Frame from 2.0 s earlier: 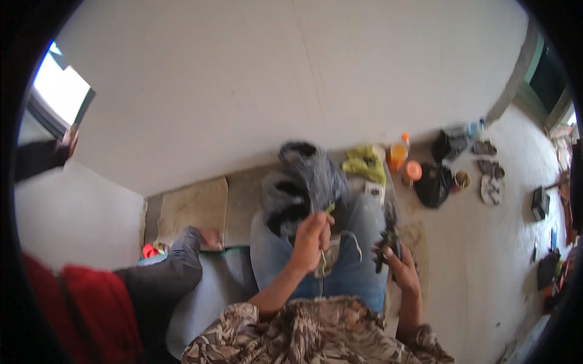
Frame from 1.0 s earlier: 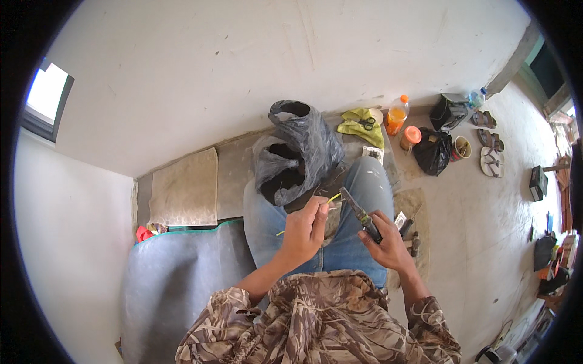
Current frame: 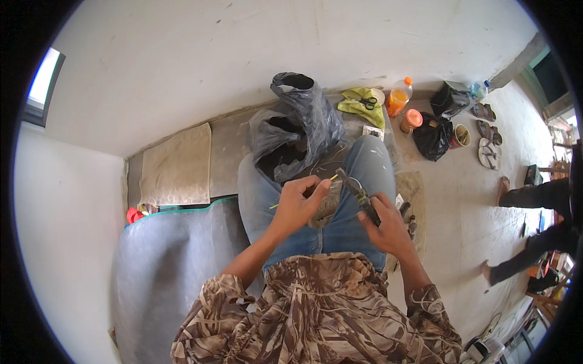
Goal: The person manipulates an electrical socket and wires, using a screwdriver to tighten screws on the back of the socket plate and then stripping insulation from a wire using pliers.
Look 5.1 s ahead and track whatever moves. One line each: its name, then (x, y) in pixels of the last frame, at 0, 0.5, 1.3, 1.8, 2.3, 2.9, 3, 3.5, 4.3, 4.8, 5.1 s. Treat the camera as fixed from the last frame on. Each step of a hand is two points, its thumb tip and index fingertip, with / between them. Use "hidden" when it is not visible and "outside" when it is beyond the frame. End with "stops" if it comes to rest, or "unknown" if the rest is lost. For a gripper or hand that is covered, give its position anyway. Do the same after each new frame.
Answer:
pliers with black and green handles: (361, 197) (366, 194) (336, 237) (327, 236) (322, 241) (321, 248) (325, 246) (324, 249) (357, 219) (357, 222) (360, 214)
short yellow wire: (314, 188) (320, 192) (284, 153) (274, 164) (267, 167) (268, 169) (273, 164) (270, 177) (246, 205) stops
left hand: (327, 183)/(320, 193) (323, 192)/(330, 197) (288, 162)/(292, 162) (271, 161)/(280, 167) (259, 163)/(270, 168) (258, 156)/(267, 160) (260, 151)/(268, 153) (239, 146)/(248, 145) (284, 216)/(303, 206) (291, 221)/(307, 213) (291, 218)/(299, 210)
right hand: (362, 215)/(369, 202) (366, 209)/(375, 199) (351, 246)/(345, 256) (334, 244)/(329, 257) (333, 248)/(328, 264) (331, 253)/(324, 269) (332, 254)/(326, 269) (330, 257)/(325, 267) (368, 237)/(371, 220) (366, 240)/(371, 224) (372, 232)/(376, 215)

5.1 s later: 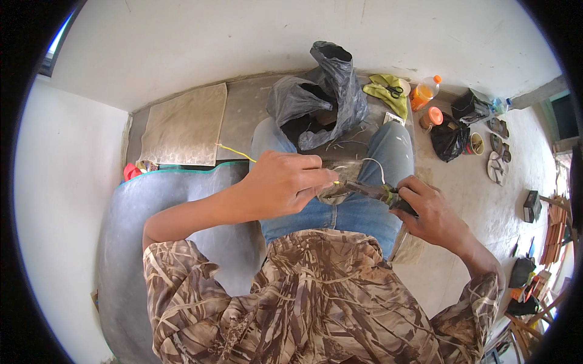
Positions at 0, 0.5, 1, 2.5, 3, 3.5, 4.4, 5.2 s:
pliers with black and green handles: (386, 194) (403, 207) (396, 237) (424, 199) (380, 198) (355, 222) (417, 218) (391, 245)
short yellow wire: (275, 167) (284, 183) (287, 199) (357, 153) (364, 143) hidden hidden hidden
left hand: (320, 186)/(330, 180) (292, 191)/(307, 184) (281, 200)/(297, 193) (340, 155)/(348, 146) (385, 217)/(394, 223) (370, 160)/(371, 158) (375, 140)/(374, 133) unknown
right hand: (395, 214)/(402, 198) (412, 222)/(414, 207) (400, 254)/(401, 254) (420, 202)/(411, 202) (376, 224)/(360, 213) (355, 253)/(347, 238) (410, 220)/(414, 217) (378, 183)/(357, 178)

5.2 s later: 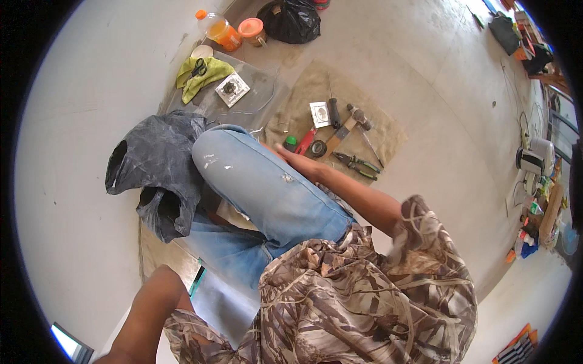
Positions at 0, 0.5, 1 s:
right hand: (276, 148)/(262, 162) (332, 197)/(324, 192) (319, 243)/(278, 234)

